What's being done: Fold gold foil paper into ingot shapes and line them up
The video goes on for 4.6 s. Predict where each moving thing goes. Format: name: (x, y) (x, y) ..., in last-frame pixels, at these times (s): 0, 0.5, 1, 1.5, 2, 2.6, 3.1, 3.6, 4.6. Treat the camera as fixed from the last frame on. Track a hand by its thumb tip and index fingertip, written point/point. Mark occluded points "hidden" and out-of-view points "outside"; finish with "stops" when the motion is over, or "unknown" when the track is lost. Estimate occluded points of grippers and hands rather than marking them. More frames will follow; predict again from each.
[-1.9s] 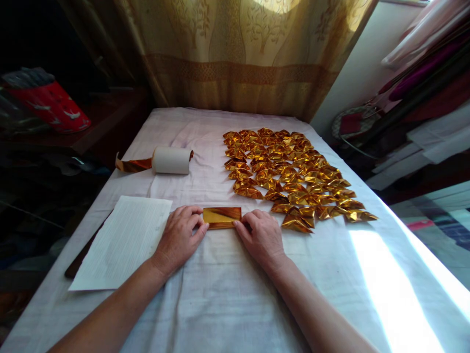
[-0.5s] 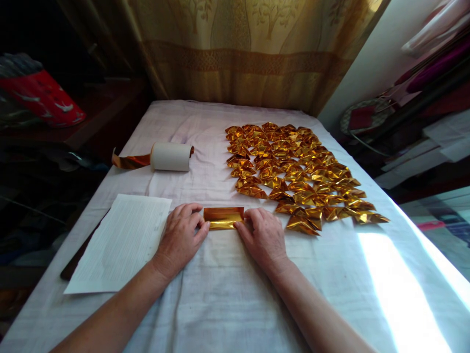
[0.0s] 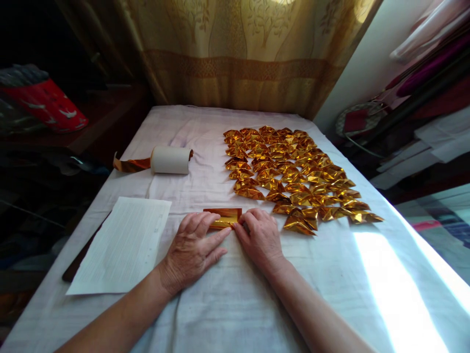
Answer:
left hand: (222, 245)/(228, 231) (220, 244)/(229, 228) (204, 245)/(213, 228) (212, 253)/(215, 231) (214, 260)/(213, 229) (207, 257)/(213, 229) (227, 256)/(222, 227) (206, 255)/(208, 230) (222, 252)/(225, 228)
right hand: (235, 222)/(240, 225) (236, 222)/(241, 226) (236, 222)/(240, 226) (236, 221)/(240, 226) (218, 248)/(211, 225) (242, 251)/(234, 226) (241, 252)/(233, 226) unknown

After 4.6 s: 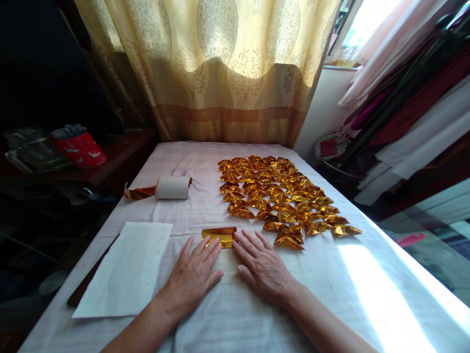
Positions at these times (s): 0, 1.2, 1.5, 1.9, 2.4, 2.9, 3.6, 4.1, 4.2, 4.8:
left hand: (220, 271)/(223, 247) (218, 270)/(222, 247) (216, 267)/(221, 247) (216, 266)/(221, 247) (210, 257)/(218, 242) (225, 272)/(223, 251) (198, 252)/(215, 242) (204, 260)/(217, 254) (207, 261)/(216, 258) (207, 253)/(205, 253)
right hand: (238, 267)/(229, 244) (243, 251)/(235, 234) (239, 246)/(233, 229) (241, 246)/(236, 229) (247, 245)/(239, 232) (233, 253)/(224, 248) (234, 253)/(227, 244) (234, 256)/(228, 252) (234, 258)/(228, 256) (236, 252)/(236, 257)

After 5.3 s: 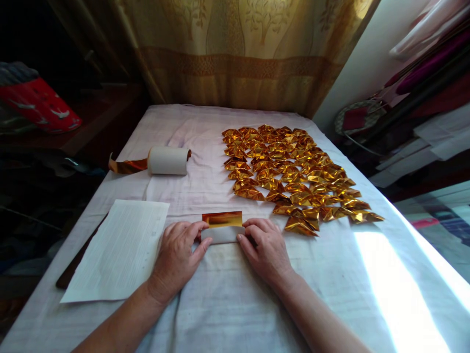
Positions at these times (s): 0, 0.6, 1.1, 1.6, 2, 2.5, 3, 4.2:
left hand: (207, 236)/(206, 227) (203, 235)/(208, 227) (223, 254)/(230, 246) (222, 254)/(229, 245) (224, 257)/(234, 244) (204, 258)/(211, 246) (203, 260)/(210, 244) (207, 273)/(210, 246)
right hand: (241, 234)/(244, 240) (240, 235)/(238, 235) (239, 234)/(238, 236) (240, 235)/(241, 226) (244, 234)/(241, 230) (243, 234)/(241, 235) (215, 265)/(209, 238) (236, 267)/(235, 231)

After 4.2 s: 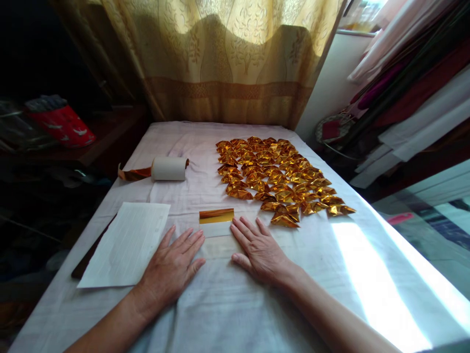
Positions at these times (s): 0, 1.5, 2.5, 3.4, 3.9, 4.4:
gold foil paper sheet: (217, 223) (218, 220) (223, 230) (220, 226) stops
left hand: (204, 260)/(207, 239) (206, 233)/(209, 228) (205, 230)/(210, 219) (215, 248)/(220, 230) (216, 246)/(221, 234) (207, 233)/(216, 222)
right hand: (230, 257)/(229, 227) (237, 229)/(231, 223) (241, 220)/(240, 229) (236, 243)/(229, 226) (232, 242)/(227, 236) (230, 226)/(231, 230)

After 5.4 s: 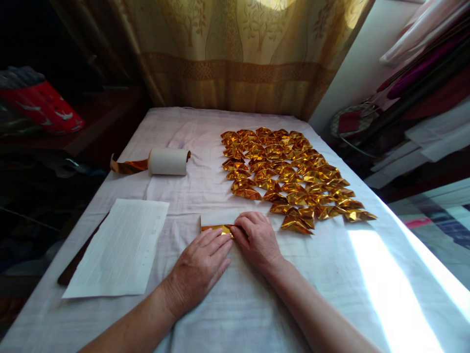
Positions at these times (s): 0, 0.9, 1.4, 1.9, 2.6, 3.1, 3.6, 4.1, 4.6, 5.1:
left hand: (227, 258)/(235, 243) (225, 258)/(233, 240) (228, 257)/(235, 240) (222, 262)/(229, 240) (196, 266)/(205, 242) (201, 265)/(207, 241) (199, 264)/(207, 241) (201, 263)/(207, 242) (212, 247)/(218, 239) (213, 239)/(213, 237)
right hand: (232, 225)/(235, 228) (233, 227)/(234, 222) (243, 231)/(237, 224) (241, 232)/(238, 227) (241, 232)/(238, 227) (227, 245)/(218, 231) (217, 273)/(214, 236) (240, 259)/(238, 229) (224, 239)/(218, 237) (218, 238)/(217, 237)

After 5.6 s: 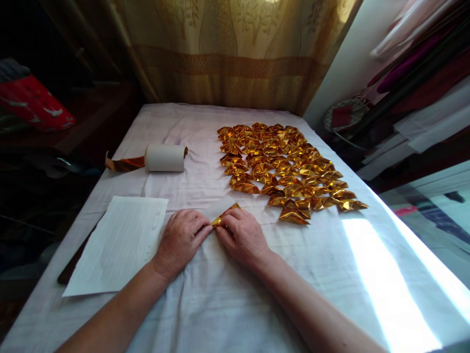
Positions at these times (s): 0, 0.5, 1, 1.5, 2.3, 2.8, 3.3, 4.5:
right hand: (218, 227)/(221, 230) (218, 223)/(221, 228) (219, 223)/(222, 225) (215, 225)/(221, 226) (214, 225)/(221, 227) (226, 226)/(222, 228) (231, 228)/(225, 220) (231, 226)/(225, 225)

